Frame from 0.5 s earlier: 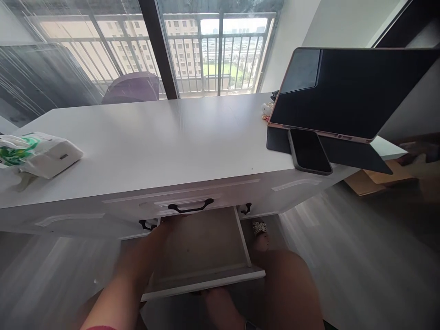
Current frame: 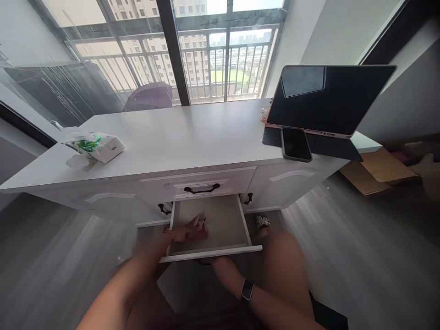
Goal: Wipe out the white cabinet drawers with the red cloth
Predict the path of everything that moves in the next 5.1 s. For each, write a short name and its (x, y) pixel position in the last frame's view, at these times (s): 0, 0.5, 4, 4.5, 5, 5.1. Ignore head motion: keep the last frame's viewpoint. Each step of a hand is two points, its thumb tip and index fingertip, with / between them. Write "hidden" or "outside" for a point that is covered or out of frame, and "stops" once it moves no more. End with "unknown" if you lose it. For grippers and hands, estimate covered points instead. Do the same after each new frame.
red cloth with white lettering: (196, 232) (189, 247) (222, 248) (228, 268) (160, 314) (159, 317)
white middle drawer with black handle: (210, 249) (208, 255) (204, 237) (203, 236) (208, 233) (208, 231)
left hand: (186, 238)/(194, 230) (173, 246)/(183, 240) (236, 248)/(231, 250) (235, 273)/(229, 261) (147, 324)/(149, 307) (144, 326)/(146, 311)
right hand: (215, 264)/(206, 258) (223, 272)/(216, 269) (239, 229)/(245, 231) (238, 232)/(238, 230) (209, 250)/(211, 245) (208, 246)/(211, 244)

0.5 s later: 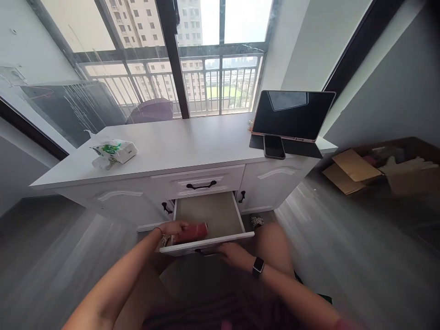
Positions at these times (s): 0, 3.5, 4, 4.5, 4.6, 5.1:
red cloth with white lettering: (192, 233) (219, 235) (225, 249) (168, 287) (167, 289) (176, 288)
white middle drawer with black handle: (208, 242) (204, 227) (203, 226) (207, 226) (207, 224) (205, 207)
left hand: (178, 232)/(186, 227) (232, 234)/(227, 236) (231, 252)/(225, 244) (158, 293)/(159, 282) (156, 295)/(156, 285) (162, 295)/(162, 285)
right hand: (221, 255)/(215, 254) (233, 218)/(239, 221) (233, 221)/(233, 220) (209, 240)/(210, 236) (208, 236)/(210, 236) (207, 215)/(209, 213)

